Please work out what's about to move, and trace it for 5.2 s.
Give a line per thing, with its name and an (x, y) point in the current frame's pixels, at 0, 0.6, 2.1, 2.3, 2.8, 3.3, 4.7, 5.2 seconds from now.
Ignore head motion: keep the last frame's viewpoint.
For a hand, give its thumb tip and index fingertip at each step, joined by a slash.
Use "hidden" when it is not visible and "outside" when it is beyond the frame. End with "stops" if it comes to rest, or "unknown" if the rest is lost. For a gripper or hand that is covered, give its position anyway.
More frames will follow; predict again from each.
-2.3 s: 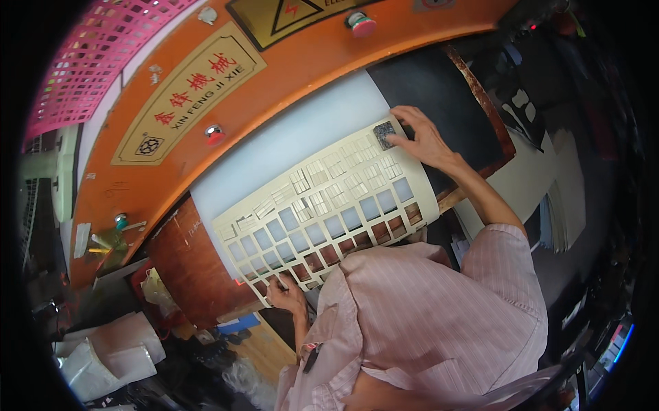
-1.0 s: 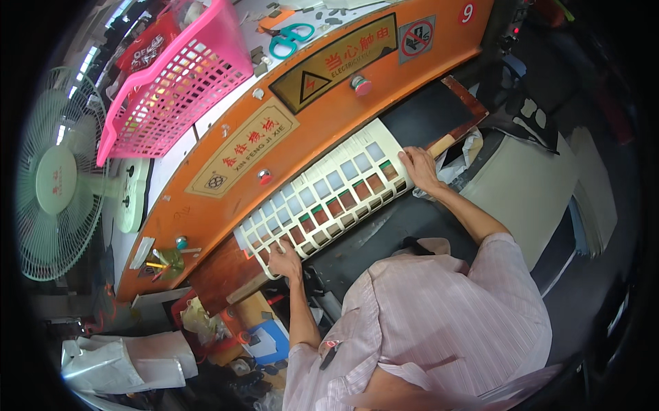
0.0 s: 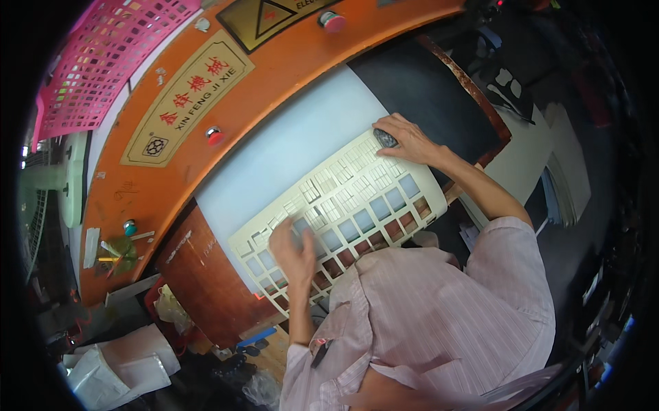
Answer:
cream die-cut lattice sheet: (340, 218) (350, 209) (345, 221) (343, 222) (342, 224) (341, 227) (336, 235) (337, 237)
small dark square cutting die: (385, 138) (408, 120) stops
left hand: (308, 232)/(291, 219) (354, 191)/(340, 172) (363, 167)/(366, 169) (364, 166)/(368, 167) (363, 174)/(367, 175) (360, 191)/(365, 193) (373, 224)/(376, 223) (376, 233)/(376, 232)
right hand: (380, 153)/(375, 126) (400, 131)/(404, 113) (393, 162)/(398, 143) (385, 172)/(387, 156) (388, 171)/(389, 169) (381, 161)/(380, 149) (399, 175)/(406, 165) (381, 176)/(381, 168)

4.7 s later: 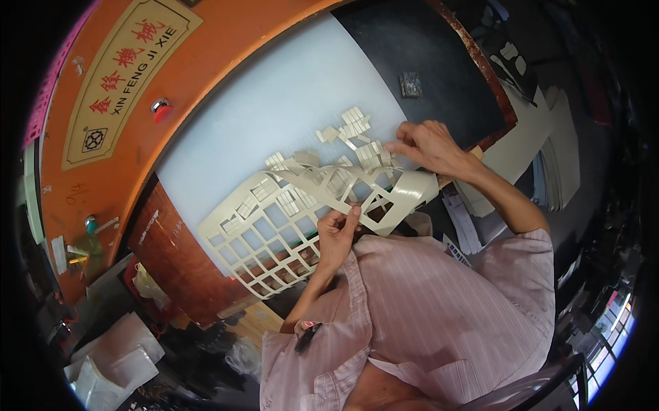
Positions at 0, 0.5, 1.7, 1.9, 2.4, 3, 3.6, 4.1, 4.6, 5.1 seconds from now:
cream die-cut lattice sheet: (312, 219) (314, 221) (302, 230) (305, 229) (305, 230) (301, 233) (305, 233) stops
left hand: (357, 208)/(360, 206) (360, 219)/(360, 217) (285, 191)/(303, 190) (289, 197)/(306, 198) (310, 222)/(324, 225) (277, 219)/(291, 221) (287, 226)/(301, 225) (293, 231)/(308, 232) (296, 234)/(311, 235) (304, 239)/(319, 240)
right hand: (391, 152)/(399, 138) (368, 151)/(368, 140) (297, 191)/(297, 172) (299, 178)/(302, 171) (282, 182)/(277, 162) (271, 189)/(274, 187) (282, 206)/(282, 196) (256, 220)/(246, 201) (239, 235)/(243, 226) (241, 219)/(229, 221)

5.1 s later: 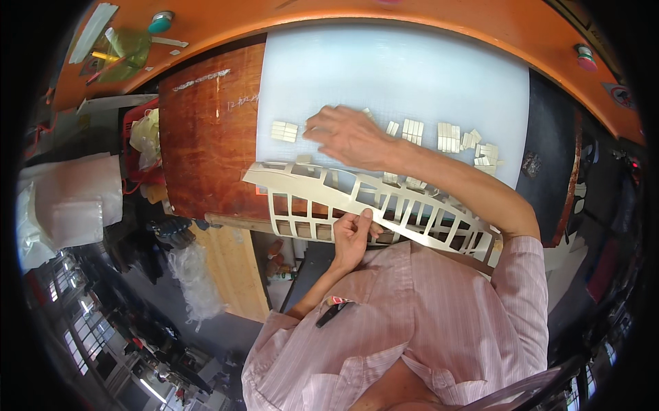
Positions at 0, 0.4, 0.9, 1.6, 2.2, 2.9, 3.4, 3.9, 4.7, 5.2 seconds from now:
cream die-cut lattice sheet: (369, 208) (364, 209) (362, 211) (375, 216) (381, 223) (381, 223) (381, 224) (380, 226) (379, 221) (381, 220)
left hand: (369, 209)/(377, 218) (369, 215)/(377, 224) (370, 217)/(377, 227) (365, 223)/(373, 234) (358, 230)/(366, 241) (352, 232)/(359, 240) (351, 232)/(359, 240) (352, 229)/(359, 233) (357, 220)/(360, 221) (358, 220)/(361, 220)
right hand: (325, 145)/(312, 137) (314, 157)/(307, 156) (308, 165)/(300, 166) (397, 198)/(388, 186) (414, 176)/(408, 167) (430, 189)/(419, 183) (426, 193)/(409, 191) (424, 210)/(413, 200) (420, 209)/(410, 208) (410, 195)/(408, 187)

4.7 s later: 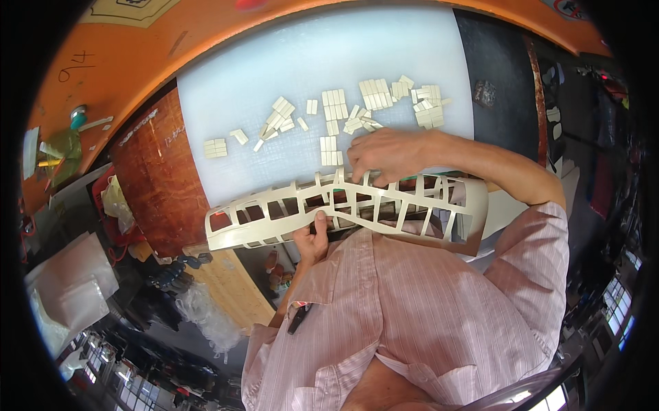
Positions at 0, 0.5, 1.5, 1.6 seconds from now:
right hand: (375, 181)/(364, 184) (361, 169)/(356, 162) (396, 169)/(401, 156) (395, 165)/(400, 152)

